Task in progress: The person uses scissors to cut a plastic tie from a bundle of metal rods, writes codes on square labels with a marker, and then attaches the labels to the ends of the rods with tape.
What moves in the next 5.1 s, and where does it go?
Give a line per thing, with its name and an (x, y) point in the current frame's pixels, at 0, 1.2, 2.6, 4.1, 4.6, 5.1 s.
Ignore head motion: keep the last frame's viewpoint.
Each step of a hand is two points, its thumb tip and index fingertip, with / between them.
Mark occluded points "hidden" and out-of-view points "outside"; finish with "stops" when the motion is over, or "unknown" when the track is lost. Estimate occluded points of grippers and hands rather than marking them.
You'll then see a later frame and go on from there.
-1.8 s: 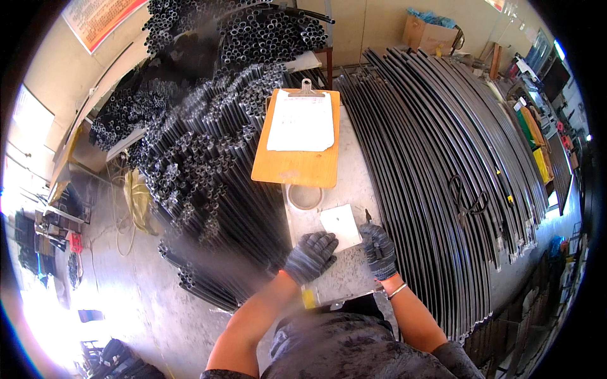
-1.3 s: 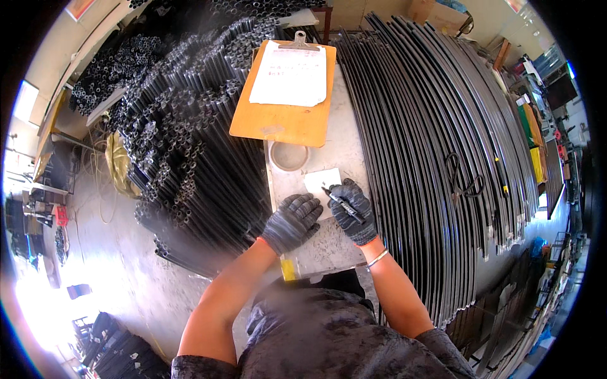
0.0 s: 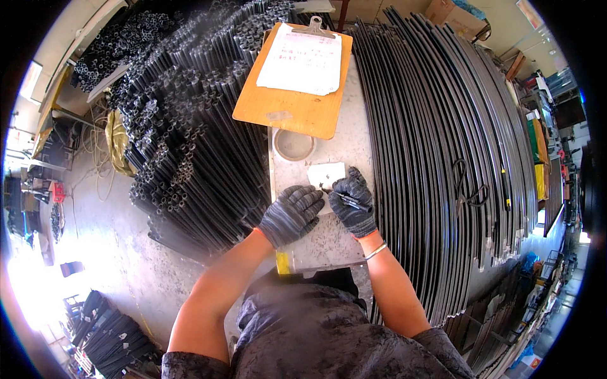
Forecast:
black marker pen: (345, 199) (359, 202) (350, 213) (360, 202) (355, 201) (361, 217)
right hand: (333, 193)/(337, 191) (344, 195)/(348, 188) (337, 205)/(342, 196) (345, 192)/(349, 189) (342, 192)/(345, 190) (347, 210)/(351, 204)

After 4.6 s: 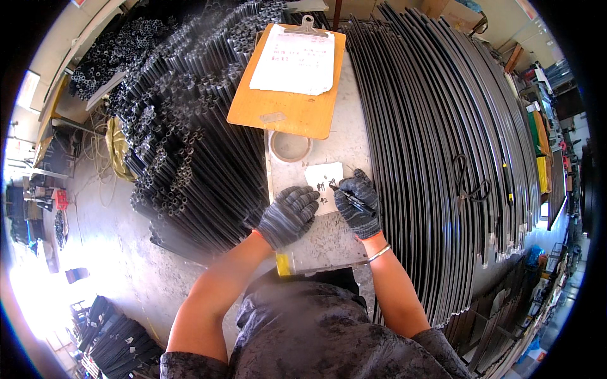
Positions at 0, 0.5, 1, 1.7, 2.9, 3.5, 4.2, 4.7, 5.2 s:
black marker pen: (354, 200) (360, 216) (356, 213) (357, 212) (347, 172) (347, 194) stops
square white paper label: (324, 184) (324, 184) (324, 184) (324, 184) (339, 185) (354, 153) stops
right hand: (340, 191)/(343, 189) (346, 209)/(350, 203) (343, 205)/(347, 203) (345, 203)/(350, 202) (354, 165)/(357, 153) (332, 192)/(335, 185) stops

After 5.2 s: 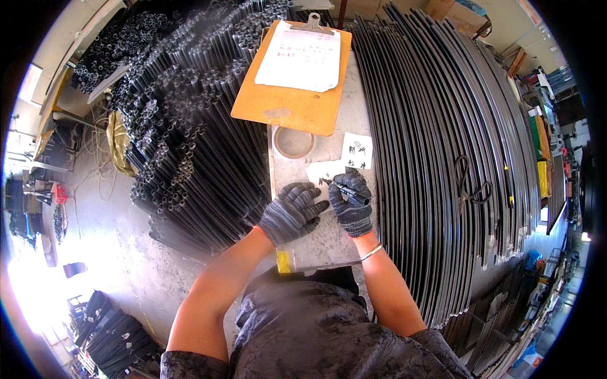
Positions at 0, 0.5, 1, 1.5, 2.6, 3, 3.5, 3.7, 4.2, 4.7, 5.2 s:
black marker pen: (348, 191) (358, 189) (357, 189) (356, 190) (346, 216) (349, 215) (352, 216) (356, 212) (360, 212) (362, 211) (364, 217)
right hand: (333, 187)/(337, 182) (340, 186)/(344, 182) (343, 187)/(347, 182) (344, 186)/(348, 183) (345, 191)/(341, 207) (340, 203)/(339, 205) (349, 201)/(348, 194) (345, 206)/(348, 201) (345, 208)/(351, 196) (346, 205)/(349, 201) (344, 211)/(348, 202)

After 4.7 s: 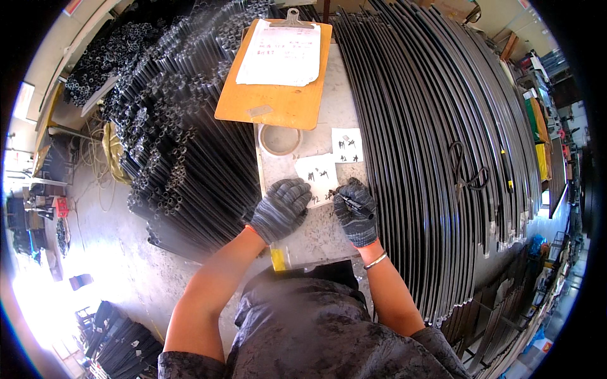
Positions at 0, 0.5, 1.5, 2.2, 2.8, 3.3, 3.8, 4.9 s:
black marker pen: (353, 204) (356, 208) (330, 243) (330, 178) (347, 112) stops
square white paper label: (346, 145) (346, 145) (346, 145) (346, 145) (338, 147) (328, 195) stops
left hand: (302, 211)/(309, 195) (303, 209)/(310, 193) (317, 246)/(313, 223) (302, 189)/(283, 165) (265, 176)/(258, 170) (268, 181)/(265, 179) (267, 188)/(264, 183) (282, 170)/(285, 138)
right hand: (338, 199)/(341, 195) (336, 205)/(340, 196) (334, 247)/(337, 240) (352, 186)/(348, 180) (349, 145)/(349, 132) (312, 157)/(312, 134) (278, 141)/(282, 136) (289, 181)/(280, 166)

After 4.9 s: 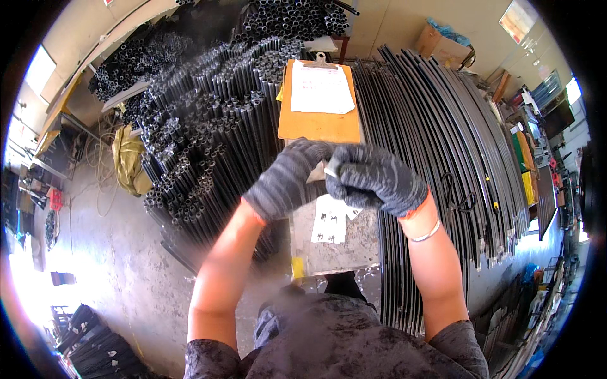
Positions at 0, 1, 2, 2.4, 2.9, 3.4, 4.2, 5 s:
small metal blade: hidden (283, 150) (283, 210) (284, 232) hidden hidden (313, 193) (328, 118)
strip of clear tape: (319, 171) (233, 159) (274, 220) (275, 214) (246, 210) (265, 222) hidden (270, 219)
left hand: (325, 177)/(332, 153) (118, 137)/(127, 137) (268, 227)/(268, 205) (276, 221)/(285, 231) (236, 213)/(243, 223) (253, 247)/(259, 245) (302, 223)/(305, 224) (268, 228)/(270, 222)
right hand: (344, 176)/(336, 167) (292, 150)/(288, 150) (288, 229)/(285, 225) (297, 230)/(292, 220) (316, 212)/(308, 206) (280, 225)/(284, 223) (327, 192)/(331, 196) (275, 226)/(271, 212)

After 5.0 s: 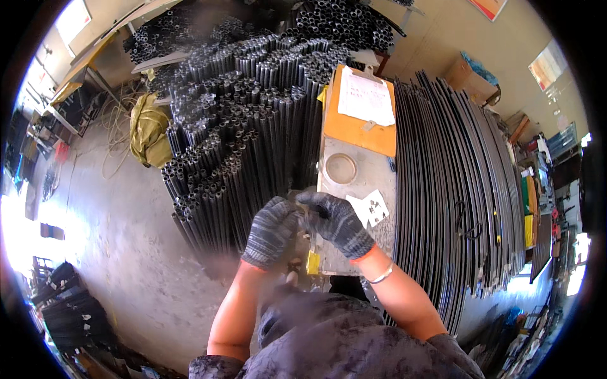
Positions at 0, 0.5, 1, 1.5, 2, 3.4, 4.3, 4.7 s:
square white paper label: (375, 208) (375, 208) (375, 208) (375, 208) (375, 208) hidden (386, 233) (379, 249)
strip of clear tape: (302, 210) (407, 244) (426, 271) (421, 273) (423, 272) (435, 274) (374, 199) (394, 220)
left hand: (298, 218)/(300, 213) (274, 254)/(280, 250) (349, 271)/(353, 265) (349, 220)/(343, 189) (338, 204)/(335, 180) (398, 225)/(399, 221) (333, 163)/(337, 157) (390, 246)/(395, 225)
right hand: (307, 217)/(303, 203) (452, 233)/(449, 235) (379, 269)/(391, 250) (386, 261)/(388, 254) (404, 271)/(402, 270) (398, 233)/(400, 234) (402, 232)/(405, 229) (394, 230)/(399, 220)

